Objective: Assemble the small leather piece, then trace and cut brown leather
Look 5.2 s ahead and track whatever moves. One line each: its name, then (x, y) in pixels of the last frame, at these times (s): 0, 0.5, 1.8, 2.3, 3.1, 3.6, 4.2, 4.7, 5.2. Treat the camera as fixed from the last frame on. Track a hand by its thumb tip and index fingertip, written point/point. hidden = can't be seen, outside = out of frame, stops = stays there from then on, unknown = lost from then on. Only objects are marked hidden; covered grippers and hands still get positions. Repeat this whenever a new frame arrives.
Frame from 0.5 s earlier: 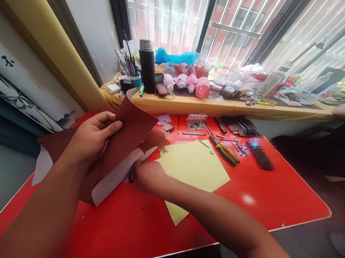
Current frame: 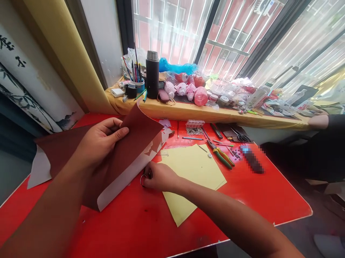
brown leather sheet: (108, 159) (111, 160) (143, 166) (140, 165) stops
large metal scissors: (144, 176) (163, 171) (220, 186) (223, 183) (222, 181) (224, 181) (222, 182) (218, 180) (219, 179)
left hand: (130, 128)/(125, 128) (142, 133)/(136, 132) (190, 159)/(190, 159) (192, 160)/(192, 159) (193, 153)/(192, 151) (193, 155)/(192, 152) (191, 151)/(191, 148) (184, 156)/(183, 154) (182, 154)/(181, 154)
right hand: (146, 182)/(148, 176) (166, 173)/(161, 168) (229, 196)/(215, 183) (233, 185)/(215, 178) (230, 184)/(216, 176) (239, 183)/(219, 175) (236, 186)/(217, 176) (232, 184)/(215, 175) (233, 183)/(215, 175)

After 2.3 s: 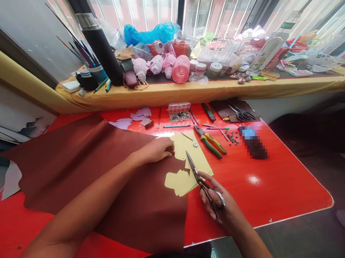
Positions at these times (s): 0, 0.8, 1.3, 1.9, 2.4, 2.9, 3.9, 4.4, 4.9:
brown leather sheet: (97, 171) (97, 170) (95, 172) (94, 171) (94, 171) (95, 170) (92, 167) (92, 166) (95, 164)
large metal scissors: (201, 182) (200, 179) (201, 180) (197, 183) (193, 180) (193, 179) (189, 172) stops
left hand: (171, 154)/(172, 153) (171, 146)/(173, 142) (171, 148)/(174, 143) (169, 143)/(171, 139) (159, 150)/(161, 148) (157, 148)/(158, 148) (148, 139)/(148, 139) (147, 138)/(147, 137) (145, 136)/(145, 135)
right hand: (208, 187)/(197, 173) (206, 185)/(198, 170) (216, 185)/(199, 170) (211, 189)/(196, 172) (206, 187)/(194, 171) (206, 186)/(194, 171) (203, 176)/(192, 166) stops

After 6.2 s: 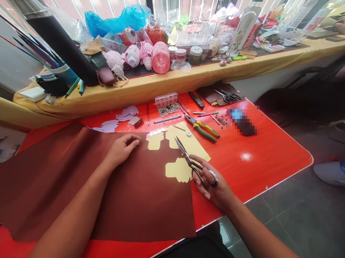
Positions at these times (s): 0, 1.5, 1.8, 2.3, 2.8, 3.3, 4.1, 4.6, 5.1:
brown leather sheet: (89, 178) (89, 183) (87, 184) (85, 187) (72, 193) (59, 193) (65, 190) (66, 195) (72, 196)
large metal scissors: (190, 162) (191, 144) stops
clear plastic ruler: hidden (138, 134) (138, 134) (138, 134) (138, 134) (138, 134) (138, 134) (144, 130) (137, 117)
left hand: (140, 141)/(140, 141) (145, 169)/(145, 151) (144, 174)/(143, 154) (131, 166)/(134, 165) (114, 177)/(117, 176) (115, 176)/(116, 175) (117, 175)/(120, 172) (131, 172)/(135, 164) (150, 161)/(149, 153)
right hand: (202, 166)/(189, 157) (201, 161)/(192, 145) (202, 161)/(193, 146) (181, 162)/(177, 158) (139, 152)/(141, 153) (138, 152)/(135, 150) (146, 151)/(147, 149) (150, 135)/(156, 138) (143, 128)/(152, 131)

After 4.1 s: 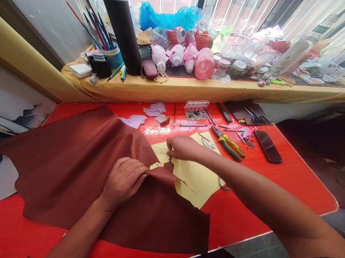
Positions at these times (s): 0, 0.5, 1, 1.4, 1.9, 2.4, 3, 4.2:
brown leather sheet: (98, 176) (104, 183) (108, 185) (112, 184) (112, 184) (112, 184) (108, 181) hidden
clear plastic ruler: (157, 131) (167, 130) (167, 116) (170, 133) (168, 127) (166, 132) (168, 147) hidden
left hand: (144, 171)/(148, 169) (159, 172)/(166, 165) (176, 164)/(176, 156) (183, 149)/(183, 139) (166, 132)/(166, 127) (162, 133)/(161, 131) (162, 151)/(165, 150) unknown
right hand: (170, 153)/(172, 151) (183, 139)/(188, 143) (187, 132)/(190, 136) (187, 139)/(190, 142) (191, 152)/(190, 155) (201, 166)/(200, 171) (198, 169)/(196, 168) (196, 188)/(193, 180)

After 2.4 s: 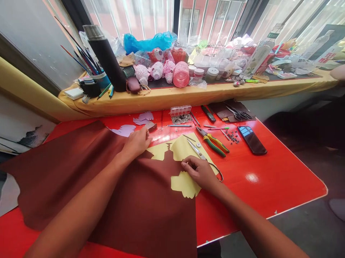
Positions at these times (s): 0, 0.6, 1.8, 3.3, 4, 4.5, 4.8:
clear plastic ruler: (158, 138) (160, 152) hidden (152, 173) (151, 157) (151, 142) (151, 141)
left hand: (150, 139)/(149, 137) (149, 155)/(153, 154) unknown
right hand: (183, 164)/(184, 168) (182, 168)/(181, 167) (182, 185)/(180, 179) (180, 166)/(179, 162) stops

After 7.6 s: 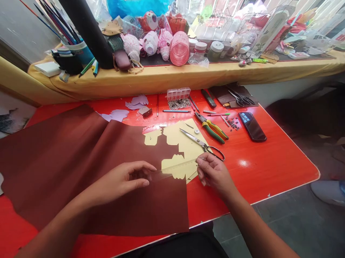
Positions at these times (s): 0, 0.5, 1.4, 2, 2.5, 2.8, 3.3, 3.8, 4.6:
clear plastic ruler: (175, 169) (171, 154) (177, 149) (174, 148) (174, 148) (175, 145) (175, 146) stops
left hand: (150, 179)/(155, 172) (149, 155)/(153, 155) (165, 164)/(165, 151) (164, 163)/(167, 151) (166, 166)/(168, 151) (165, 164)/(166, 148) (165, 164)/(169, 148) stops
right hand: (196, 158)/(198, 164) (200, 156)/(198, 158) (185, 154)/(182, 149) (184, 151)/(182, 148) (185, 149)/(183, 147) (187, 147)/(184, 146) (192, 145)/(191, 145) (190, 147)/(189, 144) (190, 148)/(189, 144)

